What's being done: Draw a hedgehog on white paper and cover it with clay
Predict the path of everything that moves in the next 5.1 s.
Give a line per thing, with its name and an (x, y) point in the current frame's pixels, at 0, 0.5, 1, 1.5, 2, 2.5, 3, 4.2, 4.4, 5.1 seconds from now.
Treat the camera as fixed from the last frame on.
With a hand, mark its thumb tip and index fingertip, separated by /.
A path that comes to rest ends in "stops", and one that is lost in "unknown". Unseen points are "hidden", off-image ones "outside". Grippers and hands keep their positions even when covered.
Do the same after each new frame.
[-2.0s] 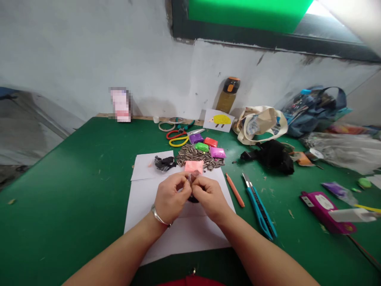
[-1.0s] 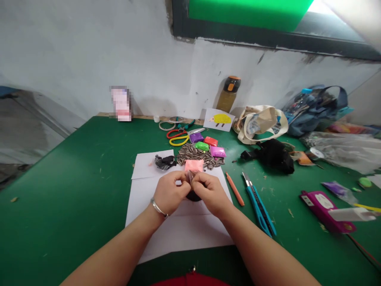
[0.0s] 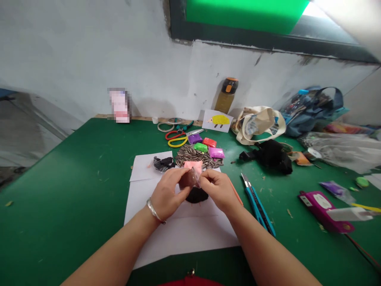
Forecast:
brown clay packet: (189, 179) (189, 180) (189, 181) (189, 184) (191, 186) (182, 178) (186, 179) (162, 171) stops
left hand: (188, 186)/(191, 169) (188, 186)/(191, 173) (193, 186)/(193, 173) (192, 189)/(194, 175) (194, 192)/(198, 182) (188, 181)/(186, 172) (190, 184)/(189, 174) (200, 176)/(203, 175) (200, 177)/(201, 173) (195, 176)/(193, 178)
right hand: (202, 181)/(202, 184) (199, 178)/(196, 181) (196, 185)/(198, 188) (195, 183)/(189, 181) (196, 189)/(192, 190) (202, 172)/(202, 175) (196, 179)/(200, 179) (198, 178)/(193, 175) (197, 180)/(190, 177) (194, 182)/(189, 178)

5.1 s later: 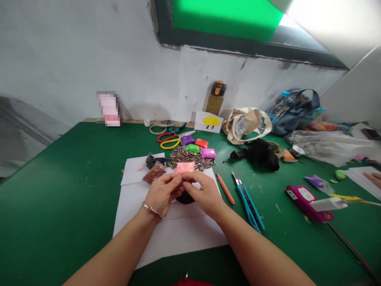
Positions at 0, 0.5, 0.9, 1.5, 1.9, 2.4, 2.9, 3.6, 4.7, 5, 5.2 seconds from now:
left hand: (185, 176)/(184, 179) (186, 179)/(185, 184) (186, 179)/(185, 186) (187, 182)/(186, 188) (187, 181)/(185, 187) (187, 182)/(184, 190) (185, 179)/(183, 186) (183, 178)/(181, 183) (184, 178)/(182, 186) (183, 177)/(183, 183) (183, 178)/(183, 181)
right hand: (186, 183)/(180, 179) (187, 183)/(183, 183) (186, 182)/(182, 182) (186, 184)/(182, 182) (186, 183)/(181, 185) (187, 186)/(183, 188) (188, 180)/(188, 183) (189, 177)/(189, 182) (190, 177)/(188, 178) stops

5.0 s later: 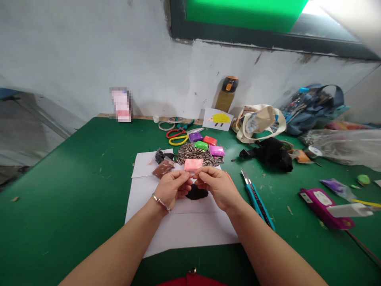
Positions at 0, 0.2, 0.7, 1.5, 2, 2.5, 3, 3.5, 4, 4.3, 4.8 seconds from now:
right hand: (199, 173)/(197, 173) (200, 173)/(197, 172) (195, 178)/(189, 178) (200, 172)/(197, 177) (196, 178)/(191, 178) (198, 175)/(199, 183) (197, 177)/(193, 180) (196, 179)/(194, 182) (198, 177)/(195, 181) (198, 178)/(194, 181) (196, 181)/(192, 181)

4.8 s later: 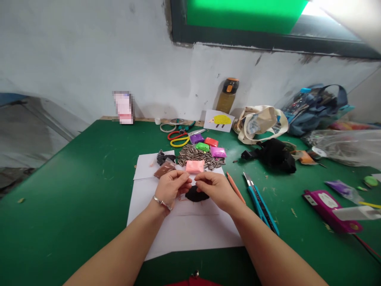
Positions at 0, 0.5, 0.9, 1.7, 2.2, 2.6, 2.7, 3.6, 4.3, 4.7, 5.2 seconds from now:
small brown clay piece: (196, 179) (196, 179) (204, 186) (202, 200) (203, 200) (202, 201) (202, 201) (202, 203) stops
right hand: (198, 182)/(194, 183) (198, 182)/(196, 186) (207, 188)/(203, 192) (205, 199)/(200, 202) (207, 200)/(201, 199) (206, 201)/(202, 203) (206, 201)/(201, 203) (208, 206)/(200, 204) (211, 214)/(201, 206) (211, 216)/(202, 212) (209, 215)/(200, 207)

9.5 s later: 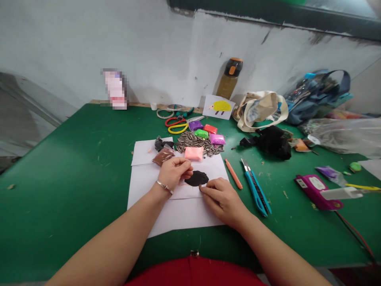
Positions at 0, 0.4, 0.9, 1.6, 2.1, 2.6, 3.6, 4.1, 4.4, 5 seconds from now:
left hand: (194, 162)/(191, 165) (194, 161)/(191, 165) (194, 162)/(192, 165) (195, 161)/(191, 165) (193, 160)/(191, 166) (196, 161)/(194, 172) (199, 166)/(198, 172) (194, 160)/(191, 165) (200, 168)/(198, 173) (200, 167)/(198, 173)
right hand: (207, 194)/(199, 191) (207, 194)/(199, 189) (204, 196)/(198, 188) (204, 195)/(199, 186) (210, 188)/(203, 181) (194, 167)/(188, 162) (199, 167)/(196, 168) (204, 164)/(201, 164) (200, 167)/(198, 169) (199, 169)/(198, 169)

